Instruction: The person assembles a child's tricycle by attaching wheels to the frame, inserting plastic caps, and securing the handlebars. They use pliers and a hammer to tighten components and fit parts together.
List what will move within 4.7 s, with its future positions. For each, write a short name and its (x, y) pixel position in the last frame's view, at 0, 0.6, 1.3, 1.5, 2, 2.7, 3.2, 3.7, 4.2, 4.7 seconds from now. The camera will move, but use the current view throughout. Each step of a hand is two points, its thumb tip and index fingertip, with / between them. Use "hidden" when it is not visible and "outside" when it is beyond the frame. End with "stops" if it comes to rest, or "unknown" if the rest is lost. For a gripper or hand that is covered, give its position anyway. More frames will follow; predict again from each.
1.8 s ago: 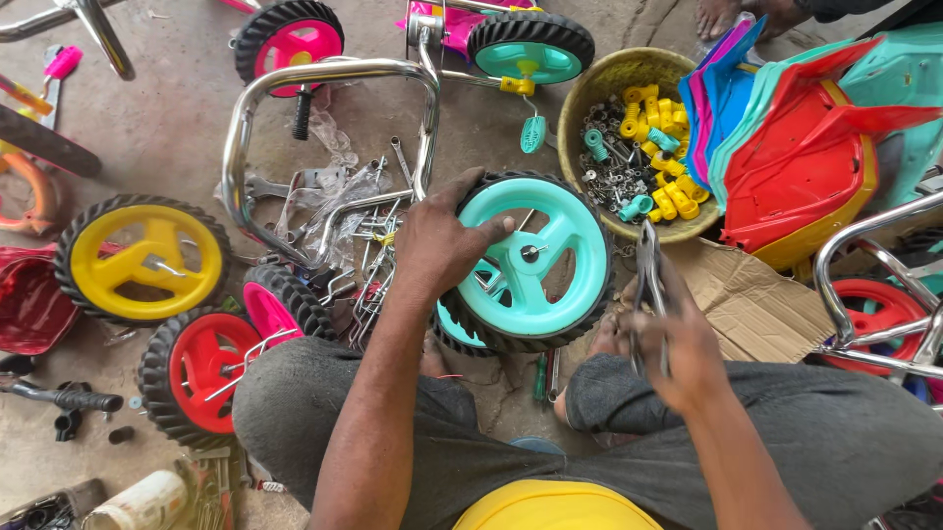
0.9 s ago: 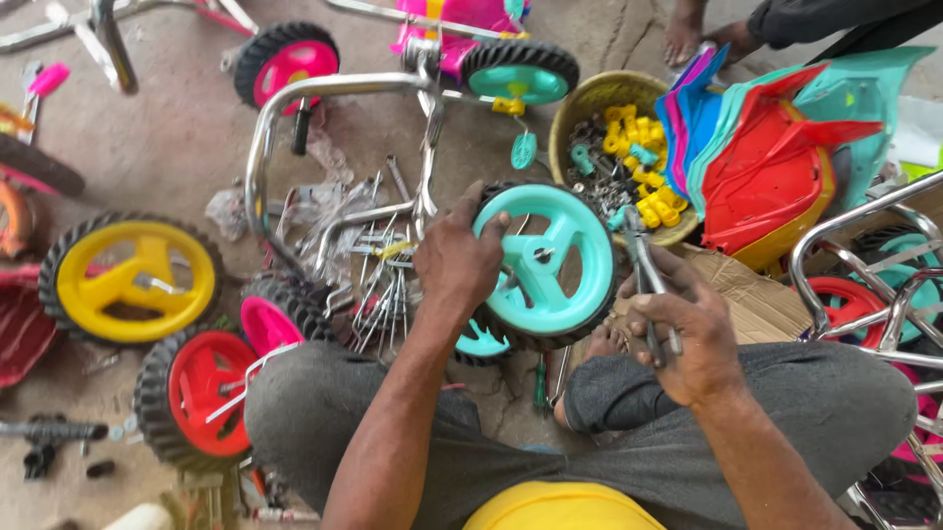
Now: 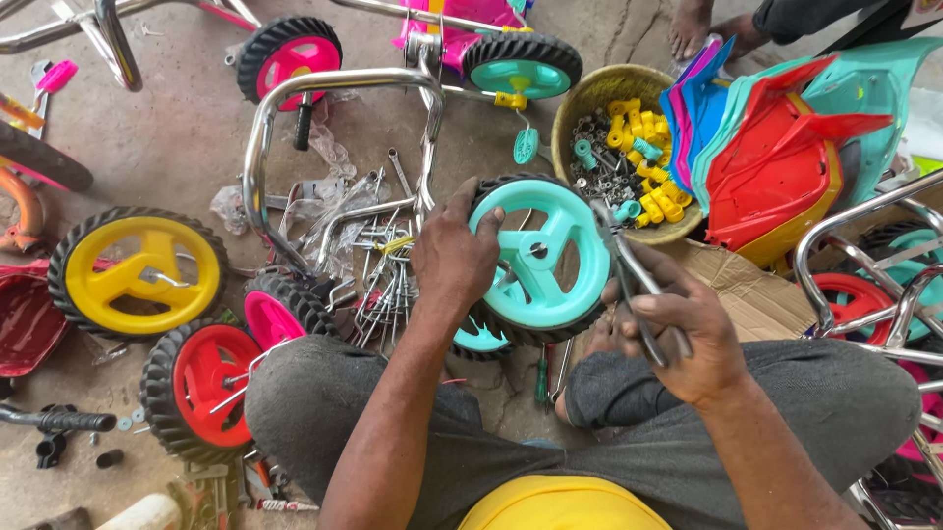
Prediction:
metal pliers: (634, 275) (597, 294) (594, 292) (593, 296) (613, 187) (550, 229) (548, 229) (568, 216) (613, 215) (561, 227)
left hand: (497, 215)/(470, 181) (494, 214)/(471, 178) (492, 215)/(468, 184) (494, 216)/(469, 184) (506, 222)/(465, 183) (519, 233)/(464, 183) (518, 236)/(464, 183) (505, 225)/(464, 185) stops
right hand: (644, 309)/(620, 249) (603, 324)/(606, 284) (604, 331)/(609, 292) (609, 334)/(608, 300) (668, 246)/(617, 200) (606, 226)/(550, 191) (602, 222)/(556, 187) (621, 209)/(629, 201) (628, 244)/(648, 259) (629, 227)/(564, 184)

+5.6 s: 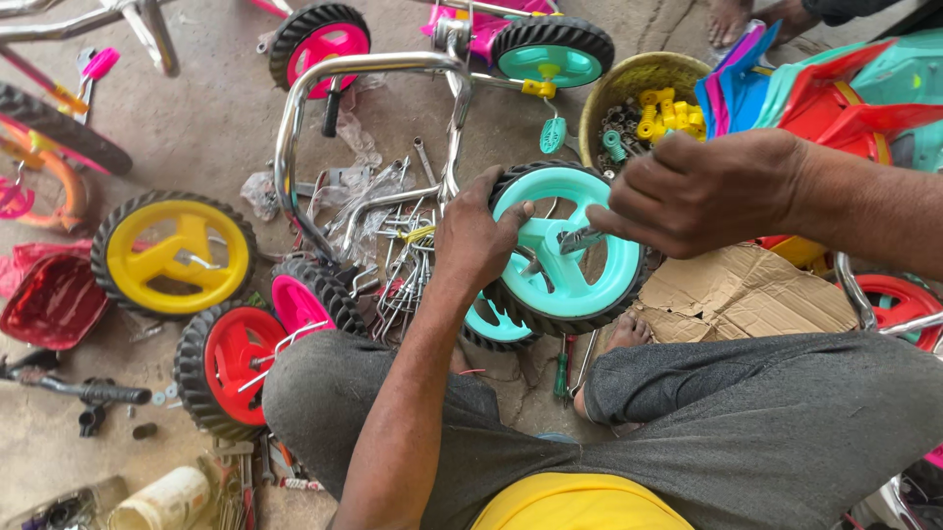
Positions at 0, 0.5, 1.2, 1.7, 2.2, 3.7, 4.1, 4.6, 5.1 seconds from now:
teal wheel with black tire: (566, 244) (556, 245) (546, 257) (539, 261) (527, 250) (520, 244) (527, 240) (529, 276) (513, 284)
metal pliers: (586, 236) (684, 180) (636, 180) (629, 185) (632, 185) (607, 174) (645, 192) hidden hidden
left hand: (530, 206)/(498, 168) (559, 251)/(580, 225) (545, 248)/(567, 243) (535, 265)/(565, 252) (546, 259)/(550, 243) (544, 250)/(547, 236) (527, 206)/(525, 187) (592, 214)/(590, 188) (585, 213)/(591, 178)
right hand: (623, 207)/(610, 194) (692, 222)/(682, 202) (624, 215)/(635, 209) (622, 221)/(630, 211) (621, 220)/(633, 212) (601, 217)/(613, 206) (626, 225)/(627, 227) (624, 260)/(629, 249) (670, 217)/(699, 199)

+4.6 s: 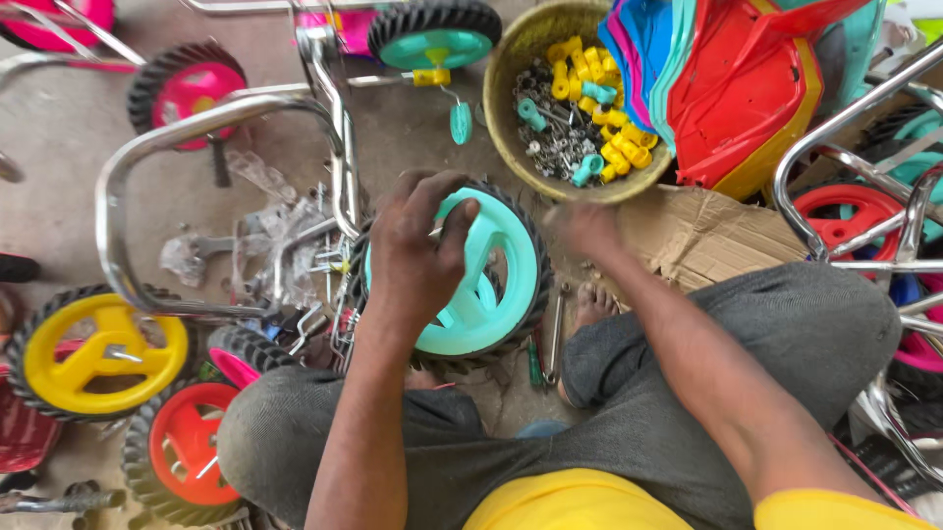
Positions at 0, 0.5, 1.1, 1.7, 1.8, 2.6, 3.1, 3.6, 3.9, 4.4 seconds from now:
chrome tricycle frame: (339, 155) (333, 161) (320, 159) (342, 119) stops
teal wheel with black tire: (454, 272) (440, 284) (416, 270) (405, 255) stops
lime green plastic cap: hidden hidden hidden hidden hidden (861, 310) (861, 310) (861, 310) (820, 291) outside
lime green plastic cap: hidden hidden hidden hidden hidden (773, 306) (773, 306) (773, 306) (773, 306) (817, 367)
brown cardboard sheet: (707, 240) (707, 240) (707, 240) (767, 323) (796, 336) (699, 245) (685, 245) (686, 238) (682, 241) (720, 245)
left hand: (463, 206)/(452, 181) (460, 205)/(453, 170) (529, 217)/(535, 199) (869, 211)/(849, 205) (887, 245)/(862, 233) (773, 296)/(771, 292) (738, 301)/(729, 293) (762, 302)/(748, 288) (763, 302)/(753, 288) (847, 300)/(842, 288)
right hand: (564, 221)/(568, 208) (598, 165)/(622, 139) (591, 195)/(586, 178) (818, 255)/(809, 242) (800, 268)/(794, 263) (685, 360)/(688, 343) (751, 324)/(772, 310) (755, 313)/(773, 298) (745, 315)/(756, 313) (836, 354)/(812, 341)

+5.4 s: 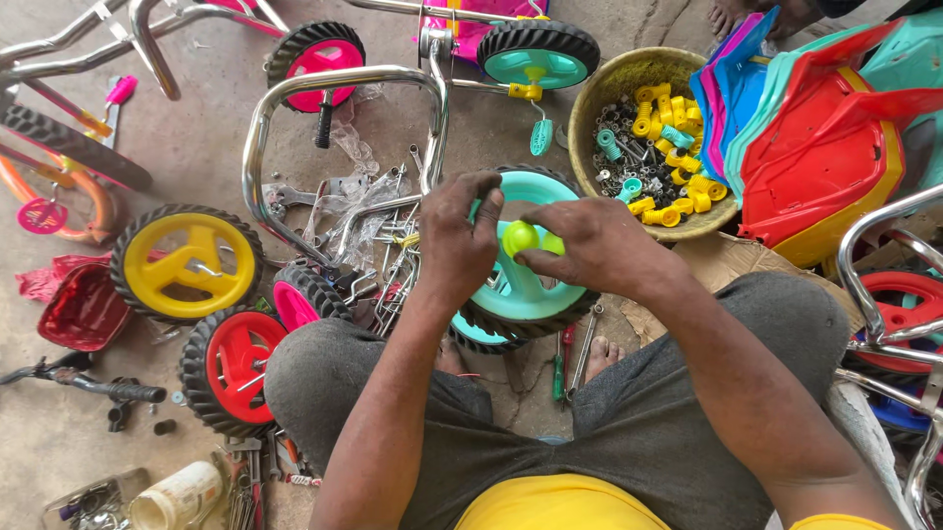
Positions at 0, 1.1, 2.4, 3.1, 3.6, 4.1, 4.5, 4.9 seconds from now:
teal wheel with black tire: (523, 250) (501, 248) (513, 235) (514, 233) (510, 231) (515, 230) (511, 232) (506, 229)
metal pliers: hidden hidden hidden (527, 225) (535, 224) (547, 225) (550, 214) (636, 234)
lime green plastic cap: (519, 238) (496, 240) (506, 225) stops
lime green plastic cap: (553, 244) hidden (438, 195) (436, 183) (433, 184) (439, 179) (436, 180) hidden
left hand: (496, 190)/(495, 176) (473, 190)/(475, 175) (460, 164)/(456, 153) (451, 156)/(451, 147) (453, 151)/(453, 142) (455, 152)/(455, 144) (456, 151)/(456, 145) (412, 161)/(414, 154)
right hand: (522, 257)/(522, 216) (493, 253)/(505, 218) (575, 251)/(569, 242) (600, 245)/(559, 201) (602, 251)/(557, 203) (600, 256)/(559, 219) (598, 258)/(555, 224) (614, 256)/(624, 224)

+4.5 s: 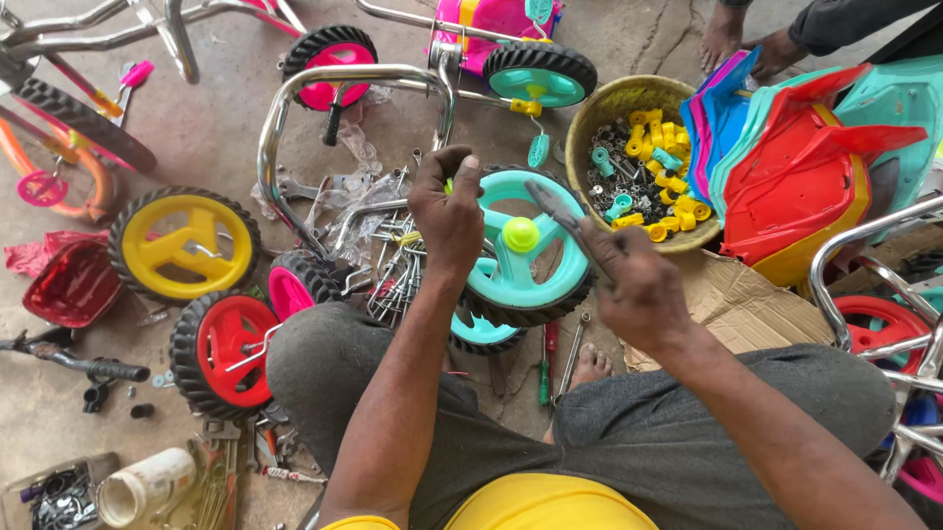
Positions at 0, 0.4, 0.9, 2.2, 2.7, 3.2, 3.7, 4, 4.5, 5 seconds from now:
chrome tricycle frame: (445, 118) (445, 118) (445, 118) (443, 184) (467, 126) (508, 132) (502, 132) (491, 139) (476, 139) (474, 137)
teal wheel with black tire: (520, 241) (516, 238) (516, 238) (428, 90) hidden hidden hidden hidden hidden hidden
metal pliers: (567, 221) (641, 250) hidden (610, 321) (610, 321) (610, 321) (610, 321) hidden hidden hidden
lime green plastic cap: (519, 234) (519, 234) (519, 234) (426, 70) hidden hidden hidden hidden hidden hidden
lime green plastic cap: (449, 187) hidden hidden (623, 251) (585, 247) (537, 242) hidden hidden hidden hidden
left hand: (473, 161)/(472, 155) (429, 167)/(431, 161) (454, 295)/(459, 305) (490, 236)/(488, 249) (516, 164)/(522, 169) (523, 119)/(539, 141) (534, 119)/(544, 144) (539, 118)/(552, 142) (551, 118)/(559, 144) (547, 114)/(554, 147)
right hand: (599, 274)/(561, 238) (612, 275)/(624, 245) (520, 320)/(512, 297) (603, 253)/(626, 230) (543, 250)/(532, 253) (557, 232)/(540, 229) (547, 239)/(540, 220) (551, 243)/(549, 215) (548, 240)/(551, 223) (556, 232)/(547, 224)

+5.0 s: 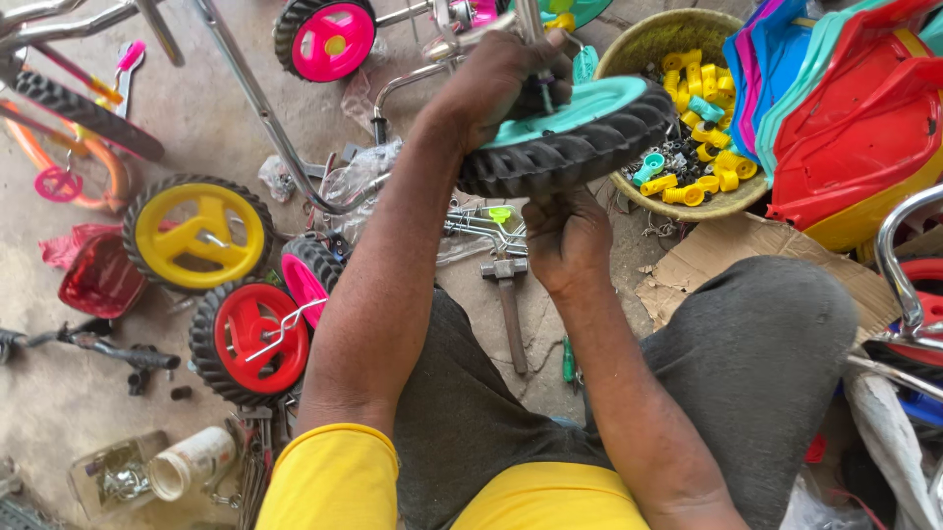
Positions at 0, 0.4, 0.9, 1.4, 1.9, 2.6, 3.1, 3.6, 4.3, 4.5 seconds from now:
chrome tricycle frame: (449, 44) (431, 31) (430, 29) (433, 26) (424, 36) (425, 35) (426, 118) (413, 122) (411, 122) (418, 92)
teal wheel with black tire: hidden hidden hidden hidden hidden hidden (544, 82) (555, 197) (569, 190) (602, 201)
metal pliers: hidden (579, 239) (579, 239) (589, 262) (582, 248) (589, 233) (584, 235) hidden hidden hidden
lime green plastic cap: hidden hidden hidden hidden hidden hidden (538, 66) (557, 187) (576, 180) (616, 193)
left hand: (555, 26)/(565, 69) (545, 26)/(550, 65) (533, 21)/(542, 64) (541, 31)/(548, 68) (523, 36)/(533, 69) (539, 71)/(529, 92) (519, 248)/(507, 245) (324, 192)/(314, 193) (308, 130)/(309, 164) (354, 137)/(341, 170)
right hand: (570, 173)/(560, 164) (555, 260)/(585, 223) (578, 254)/(578, 248) (640, 252)/(617, 247) (644, 217)/(621, 197) (651, 221)/(630, 218) (598, 205)/(591, 194) (566, 104)/(549, 119) (527, 117)/(541, 110) (564, 105)/(578, 112)

